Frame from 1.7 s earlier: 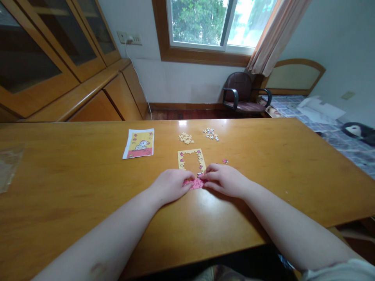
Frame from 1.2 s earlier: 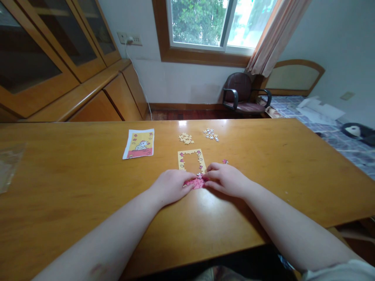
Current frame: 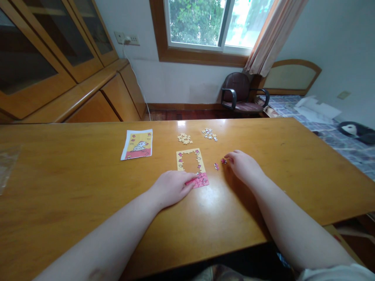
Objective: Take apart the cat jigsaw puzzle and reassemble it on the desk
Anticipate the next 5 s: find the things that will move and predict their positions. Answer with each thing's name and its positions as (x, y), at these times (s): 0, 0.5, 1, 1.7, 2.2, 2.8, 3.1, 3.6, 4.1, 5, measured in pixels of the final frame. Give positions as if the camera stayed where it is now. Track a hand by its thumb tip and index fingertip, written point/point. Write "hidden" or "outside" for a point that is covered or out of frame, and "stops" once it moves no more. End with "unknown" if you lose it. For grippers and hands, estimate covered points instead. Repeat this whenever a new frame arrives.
pink and white puzzle piece: (216, 166) (217, 168) (202, 173) (196, 175) stops
pink and white puzzle piece: (224, 161) (224, 161) (224, 161) (224, 161) (224, 161) (224, 161) (224, 161) (224, 161) (221, 162) (215, 166)
left hand: (194, 183)/(198, 178) (190, 176)/(193, 177) (189, 175)/(192, 175) (194, 179)/(193, 176) (189, 179)/(189, 177) (188, 178)/(188, 179) (189, 180)/(189, 181) (187, 178)/(190, 179) (186, 179)/(192, 179) (177, 166)/(178, 158)
right hand: (228, 159)/(224, 160) (217, 171)/(217, 169) (204, 177)/(202, 175) (197, 179)/(197, 176) (202, 171)/(200, 168) (201, 181)/(197, 181) (199, 185)/(195, 182) (199, 184)/(195, 179) (209, 170)/(206, 169) (215, 168)/(213, 169)

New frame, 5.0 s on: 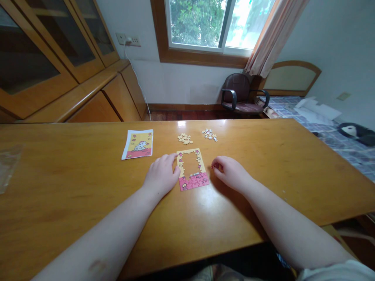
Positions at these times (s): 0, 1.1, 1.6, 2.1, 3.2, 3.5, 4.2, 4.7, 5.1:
pink and white puzzle piece: (215, 165) (191, 176) (189, 176) (189, 176) hidden hidden hidden hidden hidden
pile of white puzzle pieces: (209, 135) (209, 135) (209, 135) (209, 135) (209, 135) (209, 135) (209, 135) (212, 147) (215, 156)
left hand: (177, 166)/(178, 158) (183, 172)/(185, 163) (183, 172)/(185, 163) (181, 172)/(188, 176) (182, 172)/(186, 158) (182, 173)/(186, 162) (183, 169)/(185, 159) stops
right hand: (215, 168)/(212, 169) (196, 198)/(191, 181) (194, 201)/(189, 180) (194, 193)/(191, 178) (200, 180)/(199, 158) (200, 182)/(198, 163) (206, 156)/(209, 142) (198, 143)/(198, 133) (202, 177)/(203, 158)

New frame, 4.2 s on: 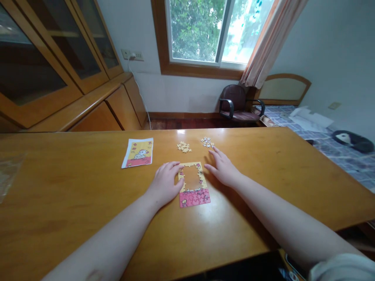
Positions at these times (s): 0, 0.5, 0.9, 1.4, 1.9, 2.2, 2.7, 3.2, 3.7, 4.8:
pile of white puzzle pieces: (207, 143) (210, 154) (213, 164) (216, 177) stops
right hand: (204, 164)/(207, 150) (197, 151)/(197, 141) (200, 185)/(202, 166) (216, 166)/(209, 163) (217, 169)/(213, 169) (220, 168)/(211, 166) (222, 170)/(220, 171) (228, 180)/(224, 181) (226, 180)/(220, 182) (216, 169)/(216, 168)

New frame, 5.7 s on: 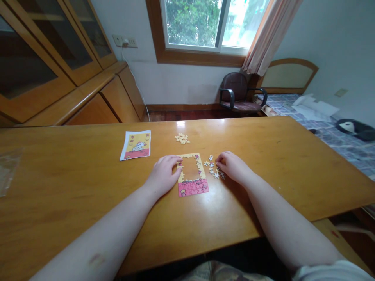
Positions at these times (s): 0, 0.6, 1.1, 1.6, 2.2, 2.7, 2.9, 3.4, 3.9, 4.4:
white puzzle piece: hidden (218, 162) (217, 163) (198, 172) (191, 178) stops
left hand: (179, 167)/(182, 162) (180, 170)/(184, 163) (181, 168)/(184, 162) (184, 172)/(189, 167) (191, 185)/(186, 181) (190, 184)/(185, 181) (190, 185)/(185, 180) (190, 185)/(185, 180) (191, 185)/(190, 180) (191, 184)/(191, 182)
right hand: (218, 163)/(218, 163) (219, 162)/(217, 162) (220, 163)/(219, 164) (201, 175)/(197, 174) (196, 177)/(192, 178) (194, 178)/(190, 179) (194, 178)/(189, 177) (196, 175)/(192, 174) (201, 180)/(194, 182) (225, 151)/(221, 152)

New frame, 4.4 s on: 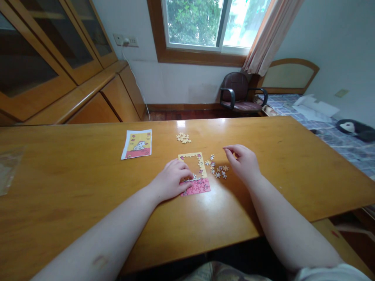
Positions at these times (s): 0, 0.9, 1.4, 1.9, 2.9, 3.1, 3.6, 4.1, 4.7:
white puzzle piece: hidden (220, 168) (221, 168) (204, 180) (193, 178) (192, 178) (189, 179) stops
left hand: (192, 184)/(192, 181) (188, 174)/(192, 177) (184, 168)/(188, 171) (186, 170)/(189, 171) (191, 181)/(192, 178) (192, 181)/(193, 179) (188, 180)/(188, 181) (188, 179)/(186, 178) (181, 175)/(184, 179)
right hand: (226, 150)/(222, 151) (223, 165)/(220, 167) (222, 168)/(220, 169) (208, 179)/(206, 181) (200, 189)/(194, 181) (200, 187)/(196, 181) (198, 188)/(196, 180) stops

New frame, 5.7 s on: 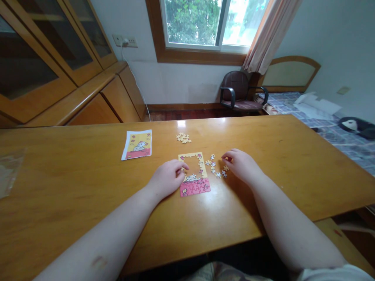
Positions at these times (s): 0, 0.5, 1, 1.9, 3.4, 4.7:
white puzzle piece: (213, 171) (213, 171) (213, 171) (203, 177) (198, 177) (198, 177)
left hand: (181, 172)/(188, 171) (180, 172)/(187, 174) (182, 172)/(188, 174) (192, 181)/(192, 177) (193, 185)/(197, 178) (182, 170)/(188, 170)
right hand: (223, 158)/(222, 161) (223, 165)/(222, 168) (220, 169)/(211, 168) (207, 179)/(205, 179) (205, 179)/(201, 179) (227, 168)/(223, 169)

